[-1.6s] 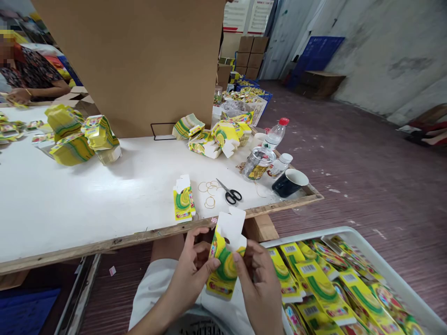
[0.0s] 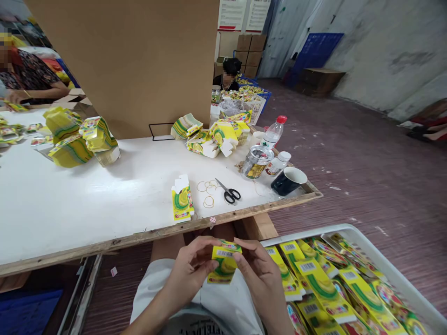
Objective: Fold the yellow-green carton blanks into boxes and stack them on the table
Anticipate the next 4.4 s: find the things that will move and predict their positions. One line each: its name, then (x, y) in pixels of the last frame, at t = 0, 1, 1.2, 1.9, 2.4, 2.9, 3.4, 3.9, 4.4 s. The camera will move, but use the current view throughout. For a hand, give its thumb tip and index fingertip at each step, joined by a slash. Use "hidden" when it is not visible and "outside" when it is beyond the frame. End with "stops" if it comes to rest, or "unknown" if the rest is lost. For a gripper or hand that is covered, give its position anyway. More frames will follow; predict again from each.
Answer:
yellow-green carton: (182, 200) (182, 200) (180, 199) (211, 236) (211, 267) (213, 256) (214, 267) (215, 268) (317, 286)
left hand: (220, 261)/(222, 248) (178, 205)/(170, 195) (173, 205)/(169, 199) (206, 248)/(204, 253) (212, 252)/(224, 250) (209, 258)/(207, 228) (215, 263)/(216, 240) (219, 267)/(217, 238) (180, 198)/(172, 191)

